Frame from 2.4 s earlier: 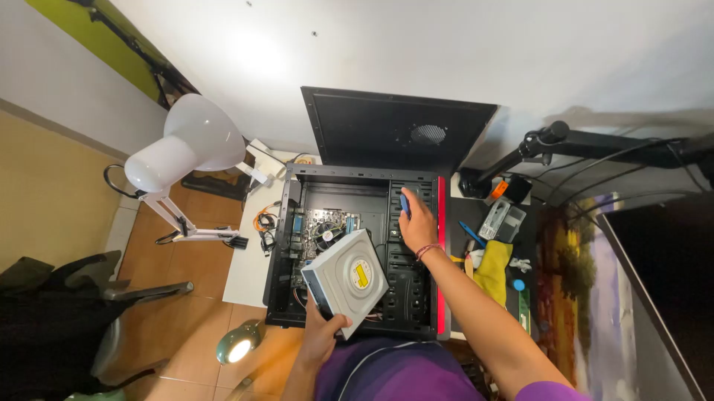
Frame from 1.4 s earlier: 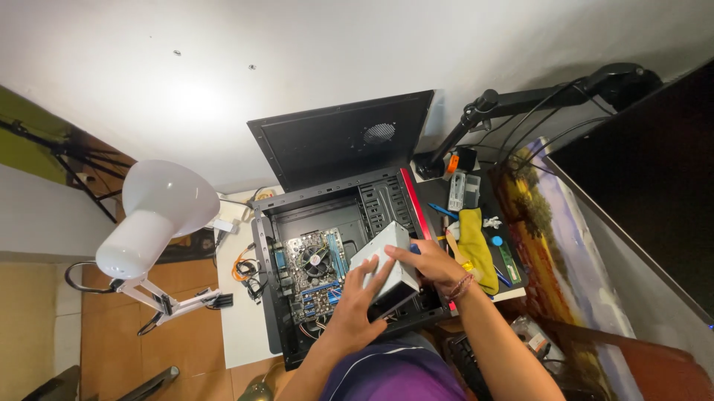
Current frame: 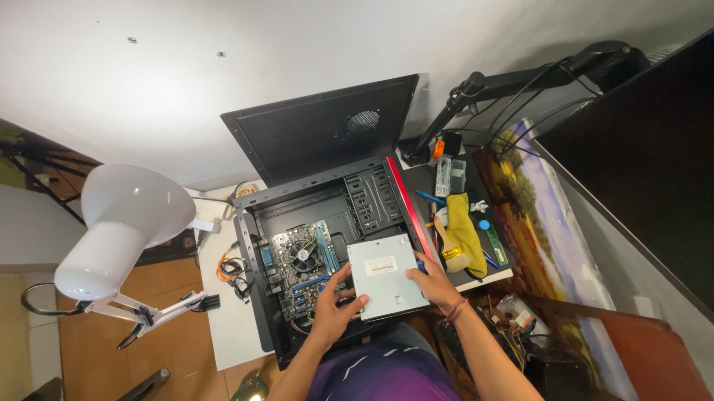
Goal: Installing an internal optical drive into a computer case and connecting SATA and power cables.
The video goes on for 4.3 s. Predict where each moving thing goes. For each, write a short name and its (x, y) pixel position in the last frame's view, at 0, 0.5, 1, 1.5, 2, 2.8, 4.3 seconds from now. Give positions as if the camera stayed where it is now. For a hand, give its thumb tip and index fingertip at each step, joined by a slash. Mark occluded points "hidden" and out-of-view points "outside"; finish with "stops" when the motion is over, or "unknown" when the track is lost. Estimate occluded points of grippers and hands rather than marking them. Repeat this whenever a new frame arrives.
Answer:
small blue screwdriver: (422, 267) (413, 268) (411, 264) (414, 263) (414, 242) (399, 244) (387, 250)
left hand: (367, 299)/(351, 264) (372, 298)/(352, 267) (374, 295)/(351, 264) (374, 294)/(353, 268) (375, 294)/(355, 271) (375, 285)/(358, 275) (356, 289)/(352, 275)
right hand: (407, 273)/(404, 254) (402, 266)/(410, 256) (401, 264)/(407, 248) (405, 268)/(412, 243) (411, 252)/(407, 232) (403, 256)/(398, 255) (381, 256)/(380, 239)

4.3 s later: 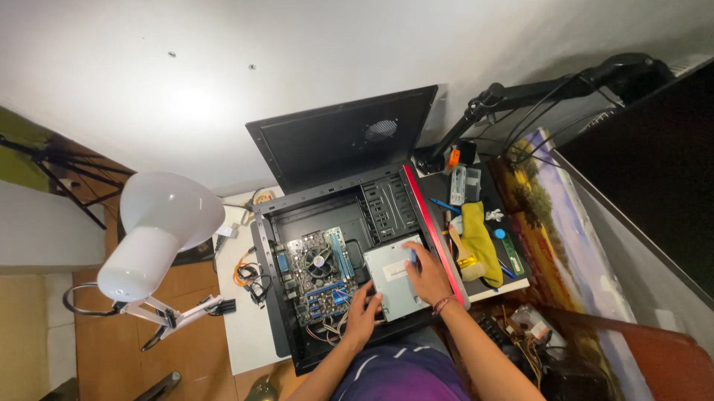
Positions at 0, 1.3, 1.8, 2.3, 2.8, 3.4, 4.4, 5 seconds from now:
silver optical drive: (398, 276) (412, 281) (409, 283) (410, 281) stops
small blue screwdriver: (413, 256) (388, 251) (378, 258) (376, 260) (378, 253) (374, 259) (377, 251) hidden
left hand: (379, 296)/(374, 282) (386, 279)/(379, 268) (385, 280)/(378, 271) (385, 280)/(378, 270) (387, 281)/(379, 269) (385, 278)/(377, 267) (375, 257)/(374, 236) (380, 255)/(376, 249)
right hand: (407, 262)/(406, 245) (384, 256)/(386, 248) (376, 263)/(378, 255) (378, 267)/(374, 258) (373, 259)/(375, 254) (384, 264)/(376, 256) (375, 260)/(379, 231) (373, 295)/(385, 237)

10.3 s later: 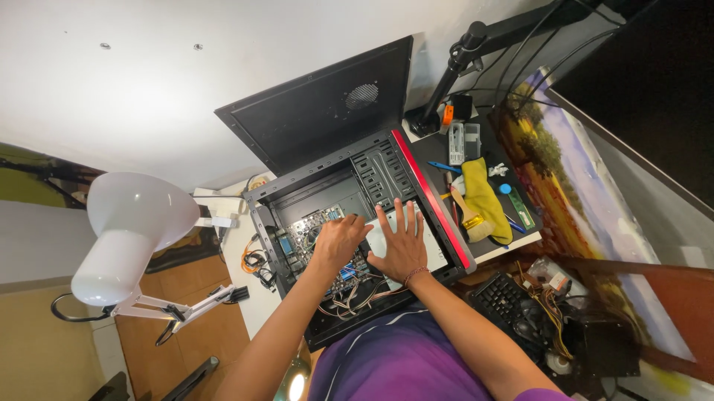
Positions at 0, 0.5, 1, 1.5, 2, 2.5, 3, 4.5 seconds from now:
left hand: (370, 229)/(358, 228) (372, 223)/(364, 212) (350, 238)/(360, 217) (367, 226)/(355, 228) (373, 235)/(365, 222) (358, 231)/(358, 226) (354, 229)/(357, 227) (364, 236)/(363, 220)

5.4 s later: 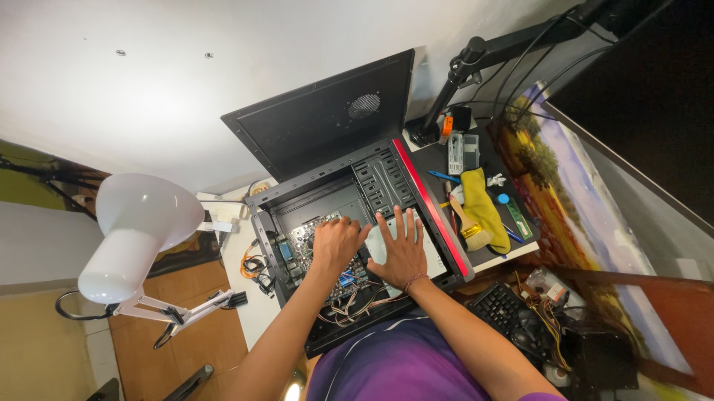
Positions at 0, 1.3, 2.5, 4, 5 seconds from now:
small blue screwdriver: hidden (344, 236) (332, 267) (364, 258) (386, 241)
left hand: (368, 227)/(352, 233) (350, 240)/(342, 232) (331, 268)/(327, 264) (362, 260)/(358, 256) (387, 243)/(380, 244)
right hand: (370, 261)/(380, 213) (370, 245)/(370, 233) (369, 237)/(373, 233) (435, 223)/(431, 225) (490, 158)/(491, 157)

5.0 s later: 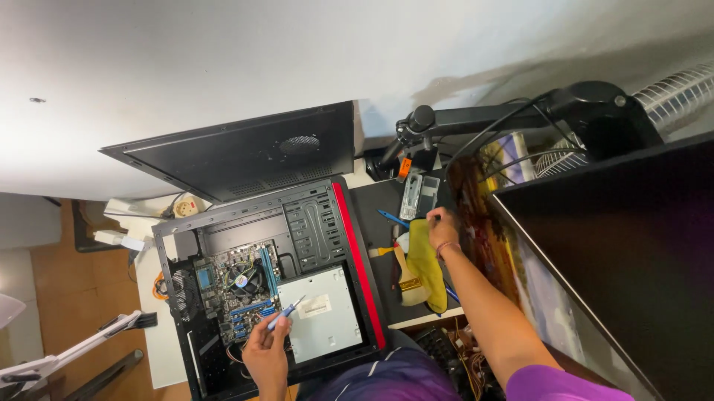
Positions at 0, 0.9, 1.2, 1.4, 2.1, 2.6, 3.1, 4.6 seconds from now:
right hand: (429, 216)/(431, 215) (419, 240)/(419, 236) (398, 256)/(397, 251) (396, 257)/(394, 253) (432, 199)/(432, 197) (428, 207)/(433, 201) (423, 199)/(428, 187) (411, 240)/(412, 232)

